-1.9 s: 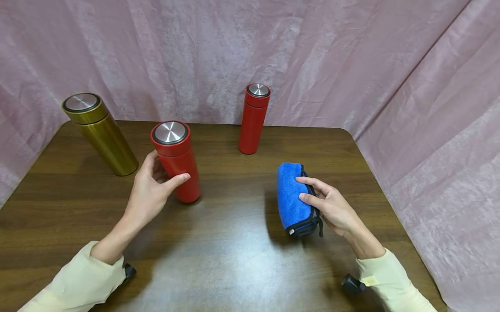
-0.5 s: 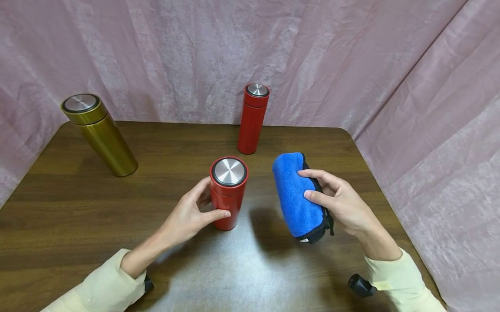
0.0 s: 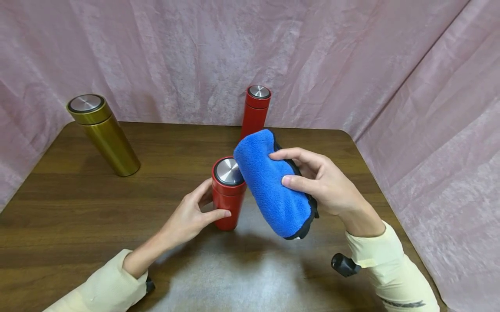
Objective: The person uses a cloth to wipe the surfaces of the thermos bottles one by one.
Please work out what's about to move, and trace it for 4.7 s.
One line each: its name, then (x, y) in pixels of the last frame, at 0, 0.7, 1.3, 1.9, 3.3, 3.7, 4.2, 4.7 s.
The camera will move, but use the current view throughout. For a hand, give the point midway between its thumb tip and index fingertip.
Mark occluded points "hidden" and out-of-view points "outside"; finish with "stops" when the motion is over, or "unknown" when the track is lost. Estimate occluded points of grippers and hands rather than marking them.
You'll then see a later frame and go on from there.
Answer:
red thermos bottle: (228, 196) (227, 196) (226, 202) (229, 198) (226, 204) (225, 205) (227, 206) (228, 199)
blue cloth with black trim: (274, 184) (276, 194) (257, 187) (263, 170) (270, 201) (265, 200) (253, 188) (253, 172)
right hand: (273, 169) (267, 178) (247, 172) (255, 157) (257, 183) (251, 182) (241, 171) (244, 156)

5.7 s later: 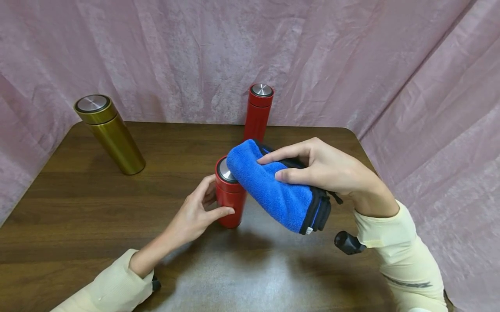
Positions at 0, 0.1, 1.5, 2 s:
blue cloth with black trim: (277, 187) (274, 189) (266, 148) (250, 159)
right hand: (266, 171) (263, 173) (263, 132) (248, 146)

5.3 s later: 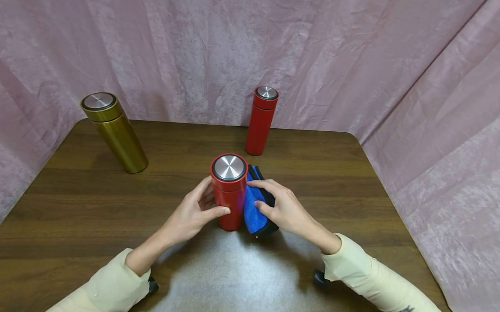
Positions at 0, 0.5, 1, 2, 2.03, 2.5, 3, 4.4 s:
red thermos bottle: (230, 193) (231, 190) (227, 179) (228, 174) stops
blue cloth with black trim: (257, 203) (256, 214) (263, 203) (253, 151) (251, 152) (244, 180) (248, 207) (256, 158)
left hand: (227, 191) (228, 188) (224, 172) (224, 164) (224, 164) (220, 164) (220, 161) (222, 165)
right hand: (249, 193) (248, 202) (258, 192) (252, 152) (251, 154) (241, 184) (247, 212) (253, 154)

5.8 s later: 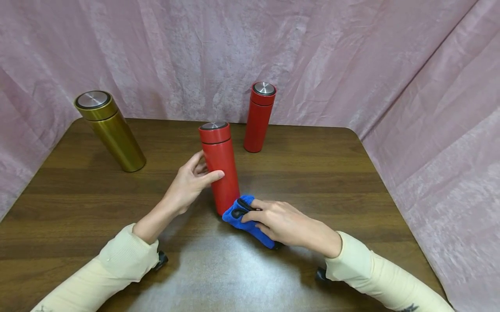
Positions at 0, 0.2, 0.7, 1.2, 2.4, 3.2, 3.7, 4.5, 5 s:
red thermos bottle: (222, 170) (224, 171) (223, 166) (223, 169) (223, 169) (214, 166) (184, 154) (164, 155) (168, 155)
blue cloth with black trim: (248, 222) (251, 225) (232, 203) (232, 219) (235, 211) (243, 232) (260, 229) (246, 192) (250, 174)
left hand: (216, 160) (217, 160) (217, 160) (218, 160) (218, 160) (206, 158) (176, 150) (153, 151) (159, 150)
right hand: (247, 224) (249, 227) (232, 203) (229, 218) (231, 208) (234, 227) (254, 221) (248, 191) (249, 168)

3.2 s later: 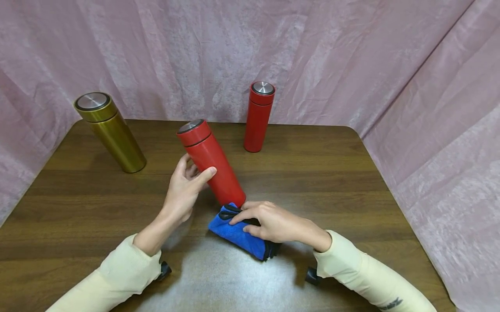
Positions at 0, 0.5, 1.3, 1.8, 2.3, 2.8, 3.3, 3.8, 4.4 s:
red thermos bottle: (213, 166) (183, 154) (163, 156) (167, 155) (164, 152) (160, 151) (164, 154) (166, 155) (169, 155)
blue cloth with black trim: (243, 231) (260, 228) (246, 192) (249, 174) (242, 188) (238, 204) (241, 196) (249, 177) (247, 176)
left hand: (206, 158) (175, 151) (153, 152) (159, 151) (156, 148) (152, 148) (155, 151) (159, 151) (160, 151)
right hand: (234, 226) (254, 221) (247, 191) (249, 168) (241, 180) (236, 198) (240, 192) (247, 169) (244, 167)

